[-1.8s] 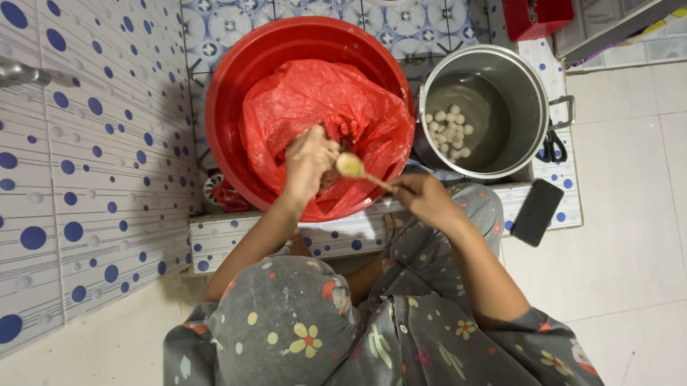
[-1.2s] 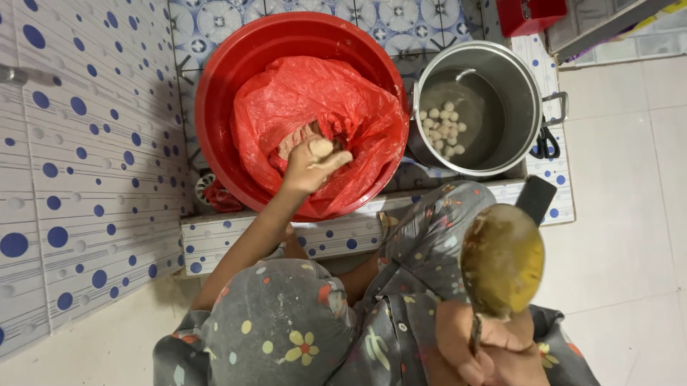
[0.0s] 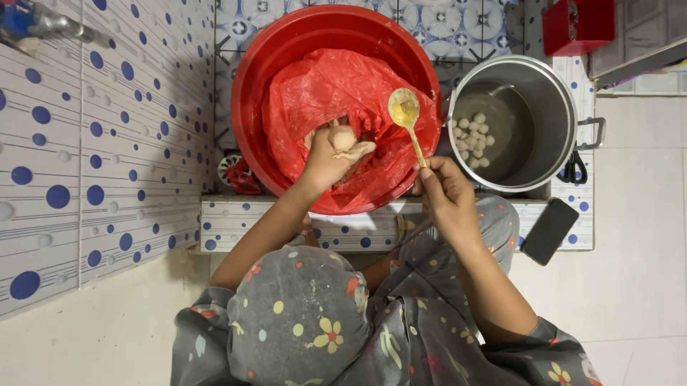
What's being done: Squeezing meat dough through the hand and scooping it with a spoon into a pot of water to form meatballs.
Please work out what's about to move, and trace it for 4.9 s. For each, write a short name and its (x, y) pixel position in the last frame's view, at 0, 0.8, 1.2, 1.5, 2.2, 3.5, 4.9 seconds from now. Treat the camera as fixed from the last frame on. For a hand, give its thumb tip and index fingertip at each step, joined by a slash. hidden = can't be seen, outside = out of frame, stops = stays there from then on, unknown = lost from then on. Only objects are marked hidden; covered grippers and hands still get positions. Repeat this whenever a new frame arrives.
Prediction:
gold spoon: (412, 131) (377, 150) (405, 168) (494, 160) (492, 129) (499, 130) (500, 142)
meat dough: (340, 144) (344, 140) (354, 153) (342, 154) (342, 154) (343, 149) (348, 156)
meatball: (342, 139) (346, 138) (390, 152) (485, 148) hidden hidden hidden
left hand: (368, 146)/(359, 144) (363, 139)/(360, 130) (367, 165)/(359, 164) (330, 145)/(310, 141) (342, 150)/(339, 140) (329, 130)/(327, 127) (355, 138)/(354, 134)
right hand: (424, 169)/(417, 168) (397, 180)/(389, 165) (428, 193)/(421, 189) (504, 172)/(498, 168) (496, 155)/(496, 149) (499, 156)/(498, 150) (500, 168)/(498, 162)

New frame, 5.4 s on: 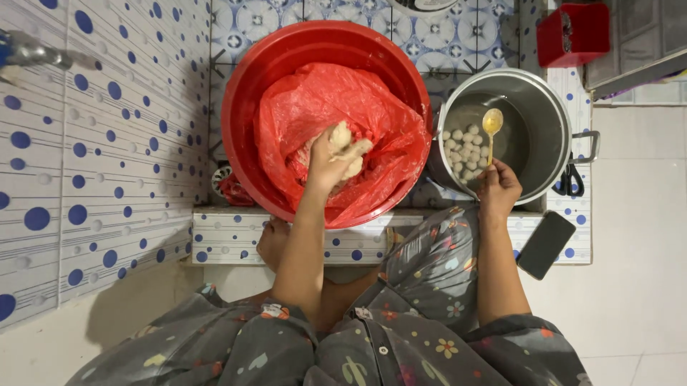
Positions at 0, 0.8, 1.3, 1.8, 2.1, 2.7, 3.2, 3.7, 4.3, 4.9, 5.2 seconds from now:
gold spoon: (492, 138) (494, 137) (494, 137) (496, 137) (494, 136) (493, 131) (402, 130) (388, 126) (372, 135) (427, 148) (481, 151)
meat dough: (343, 150) (345, 154) (344, 153) (345, 152) (344, 151) (347, 151) (351, 148) (347, 153) (348, 152) (329, 156) (327, 155)
meatball: hidden hidden hidden hidden hidden (343, 138) (350, 138) (350, 137) (349, 135) (412, 129) (470, 141)
left hand: (365, 139)/(348, 141) (354, 134)/(355, 133) (360, 141)/(347, 149) (363, 146)/(360, 136) (367, 134)/(354, 141) (370, 143)/(356, 152) (380, 147)/(371, 131) (366, 133)/(365, 141) (366, 145)/(365, 141) (362, 148)/(358, 146) (354, 153)/(350, 151)
right hand: (493, 166)/(490, 159) (496, 165)/(493, 158) (496, 165)/(493, 158) (498, 165)/(495, 159) (497, 165)/(495, 158) (497, 161)/(495, 154) (428, 168)/(419, 158) (417, 156)/(406, 146) (410, 168)/(396, 156) (448, 172)/(442, 165) (494, 168)/(488, 164)

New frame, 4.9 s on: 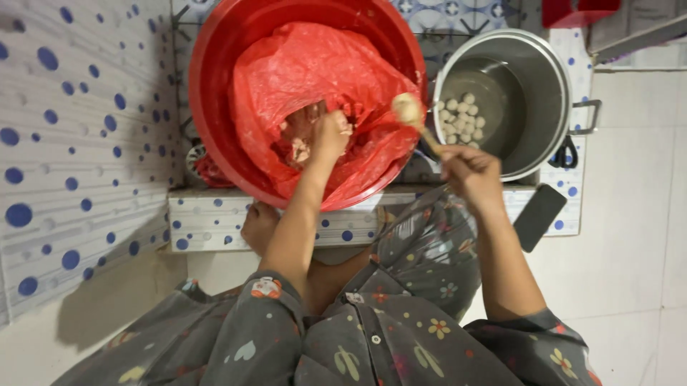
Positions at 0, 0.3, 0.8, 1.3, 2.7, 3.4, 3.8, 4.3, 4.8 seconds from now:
gold spoon: (422, 129) (476, 127) (478, 133) (486, 118) stops
meat dough: (315, 136) (311, 133) (316, 130) (321, 135) (337, 139) (343, 139) (339, 142) (339, 137) (336, 126)
meatball: (406, 108) (465, 116) hidden hidden hidden hidden hidden hidden hidden
left hand: (349, 126)/(345, 124) (342, 130)/(337, 129) (318, 147)/(310, 134) (320, 109)/(320, 114) (359, 129)/(347, 120) (360, 134)/(355, 122) (359, 116)/(358, 121) (366, 121)/(357, 124) (363, 123)/(358, 126)
right hand: (445, 156)/(439, 148) (489, 146)/(483, 142) stops

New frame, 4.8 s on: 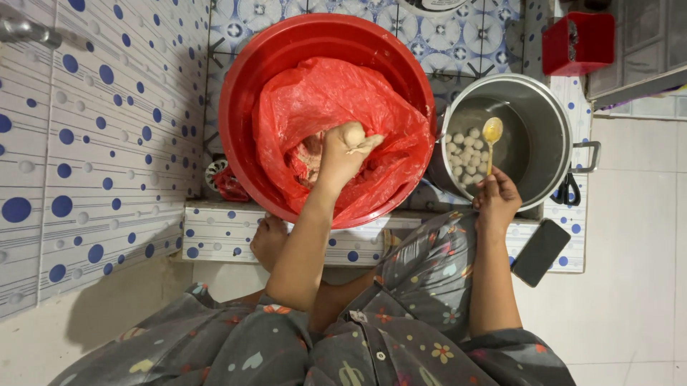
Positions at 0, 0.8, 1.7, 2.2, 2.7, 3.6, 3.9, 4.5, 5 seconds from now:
gold spoon: (491, 147) (388, 138) (482, 162) (485, 149) (461, 149) (466, 143) stops
meat dough: (350, 145) (351, 147) (334, 153) (334, 155) (328, 148) (339, 153) (347, 155) (350, 160) (351, 153)
meatball: (353, 135) (359, 137) (469, 153) hidden hidden hidden hidden hidden hidden
left hand: (376, 144)/(371, 146) (382, 152)/(376, 135) (350, 158)/(348, 156) (342, 162)/(334, 130) (343, 164)/(342, 162) (347, 136)/(339, 129) (366, 144)/(354, 139) (368, 148)/(355, 146) (372, 139)/(363, 137)
right hand: (491, 176)/(491, 167) (415, 180)/(403, 162) (491, 176)/(486, 170) (494, 170)/(491, 163) (465, 176)/(463, 168) (467, 168)/(467, 161) stops

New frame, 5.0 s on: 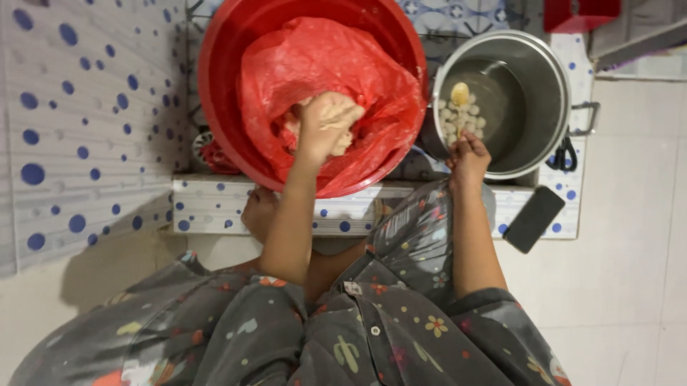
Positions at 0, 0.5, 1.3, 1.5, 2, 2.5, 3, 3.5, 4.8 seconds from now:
gold spoon: (460, 110) (460, 110) (454, 90) (390, 103) (358, 119) (437, 117) (486, 126) (472, 126) (497, 135)
meat dough: (337, 121) (333, 119) (331, 114) (336, 114) (332, 121) (319, 122) (323, 128) (317, 123) (324, 110)
meatball: hidden hidden hidden (337, 106) (340, 109) (424, 96) hidden hidden hidden
left hand: (358, 105)/(349, 104) (348, 102)/(349, 106) (362, 101)/(353, 104) (362, 113)/(347, 100) (360, 114)/(353, 106) (353, 116)/(346, 118) (340, 110)/(332, 112) (325, 144)/(325, 144) (339, 81)/(330, 69)
right hand: (461, 137)/(461, 130) (462, 136)/(462, 129) (465, 133)/(463, 121) (412, 142)/(403, 126) (384, 149)/(369, 136) (457, 143)/(452, 134) (494, 143)/(491, 137) (480, 151)/(476, 144) (500, 159)/(498, 147)

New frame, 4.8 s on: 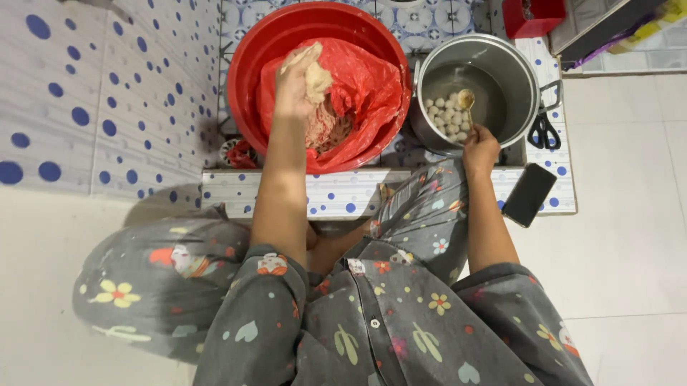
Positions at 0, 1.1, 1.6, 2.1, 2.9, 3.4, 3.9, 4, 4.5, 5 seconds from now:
gold spoon: (469, 113) (478, 107) (480, 104) (479, 101) (463, 74) (351, 64) (341, 104) (346, 109) (452, 109) (393, 91)
meat dough: (312, 77) (329, 105) (325, 123) (325, 106) (319, 92) (319, 89) (315, 108) (309, 107) (323, 119) (325, 106)
meatball: hidden hidden hidden hidden (315, 78) (318, 78) (328, 93) (334, 96) (443, 98) hidden
left hand: (321, 49)/(315, 47) (350, 93)/(330, 97) (339, 110)/(331, 109) (342, 100)/(336, 88) (343, 90)/(326, 97) (338, 85)/(328, 77) (332, 105)/(332, 99) (333, 105)/(335, 105) (336, 113)/(330, 118) (336, 89)/(320, 94)
right hand: (475, 132)/(473, 124) (478, 130)/(477, 121) (480, 127)/(479, 118) (479, 126)/(479, 118) (466, 102)/(467, 94) (373, 103)/(362, 84) (359, 125)/(354, 122) (367, 126)/(361, 122) (461, 118)/(458, 115) (413, 115)/(408, 101)

